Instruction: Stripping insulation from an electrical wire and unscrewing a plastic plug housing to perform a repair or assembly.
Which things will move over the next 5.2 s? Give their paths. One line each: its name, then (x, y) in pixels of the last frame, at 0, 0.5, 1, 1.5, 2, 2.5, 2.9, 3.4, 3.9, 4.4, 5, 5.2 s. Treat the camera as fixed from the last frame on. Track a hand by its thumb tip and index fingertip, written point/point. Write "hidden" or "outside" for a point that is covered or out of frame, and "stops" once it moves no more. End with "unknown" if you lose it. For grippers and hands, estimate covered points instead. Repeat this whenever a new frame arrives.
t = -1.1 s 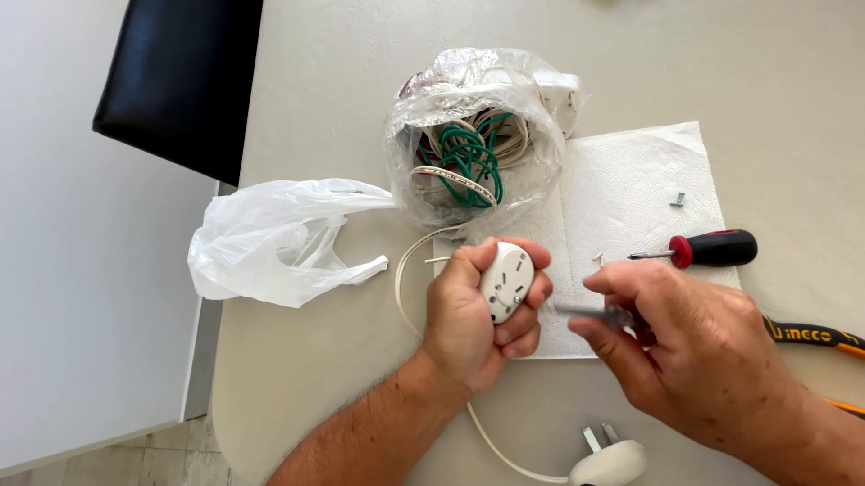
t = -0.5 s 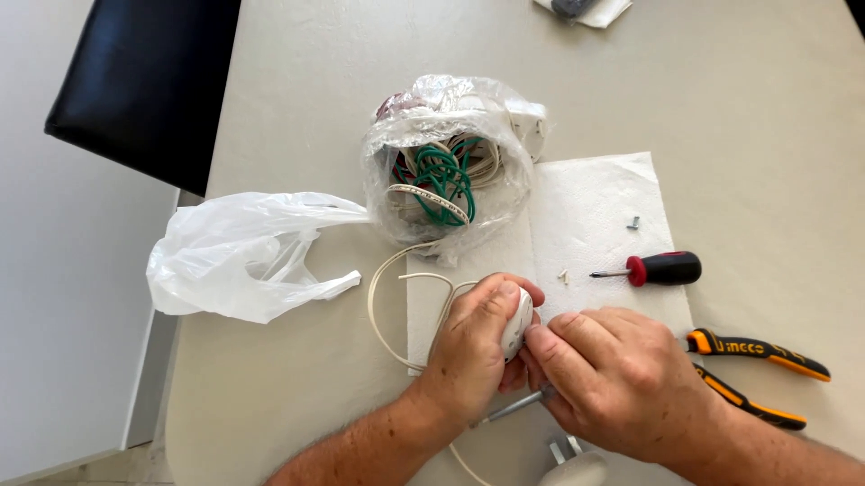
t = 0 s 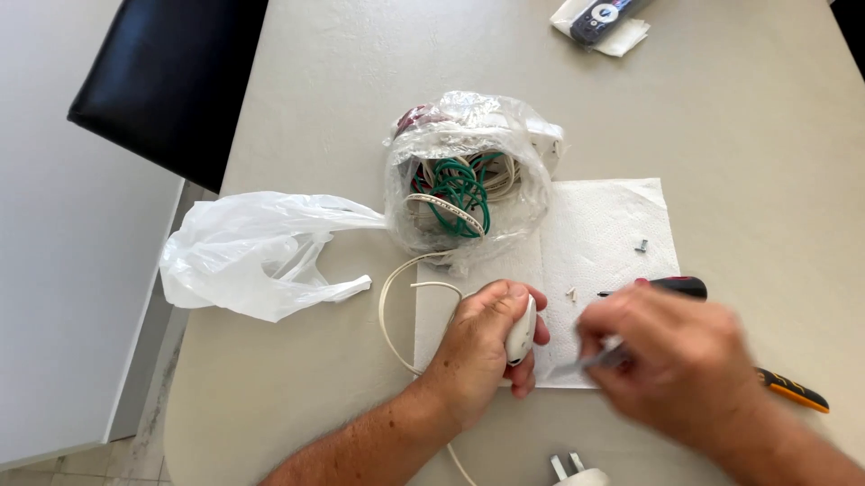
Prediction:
white plastic socket housing: (520, 331) (532, 325) (558, 335) (559, 340) (552, 337) (504, 282) (500, 280) (496, 275) (501, 278) (503, 280) (531, 305) (538, 311)
slim grey screwdriver: (608, 356) (675, 219) (610, 352) (607, 343) (612, 344) (584, 329) (583, 331) (568, 333) (575, 325) (571, 330) (629, 327) (632, 330)
left hand: (523, 294)/(541, 311) (534, 294)/(551, 293) (557, 321)/(557, 295) (574, 366)/(571, 305) (565, 357)/(562, 306) (497, 271)/(508, 248) (500, 275)/(497, 243) (490, 274)/(491, 243) (495, 278)/(496, 240) (491, 270)/(494, 246) (528, 302)/(525, 269) (538, 306)/(540, 263)
right hand: (597, 327)/(588, 341) (655, 230)/(659, 241) (556, 403)/(568, 277) (551, 396)/(548, 302) (547, 394)/(552, 303) (587, 340)/(575, 329) (581, 339)/(574, 333) (568, 339)/(559, 340) (575, 337)/(566, 324) (562, 344)/(562, 334) (582, 332)/(575, 294) (568, 346)/(572, 314)

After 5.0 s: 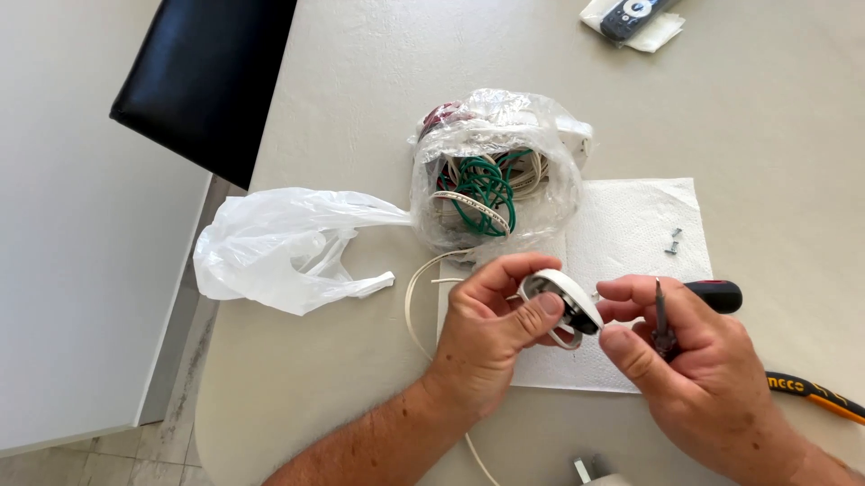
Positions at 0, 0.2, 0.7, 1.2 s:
white plastic socket housing: (561, 305) (567, 312) (591, 342) (600, 330)
left hand: (558, 302)/(555, 268) (568, 307)/(570, 263) (587, 328)/(578, 309) (592, 343)/(608, 296)
right hand: (613, 335)/(605, 295) (596, 348)/(602, 316) (584, 400)/(598, 299) (586, 382)/(608, 292)

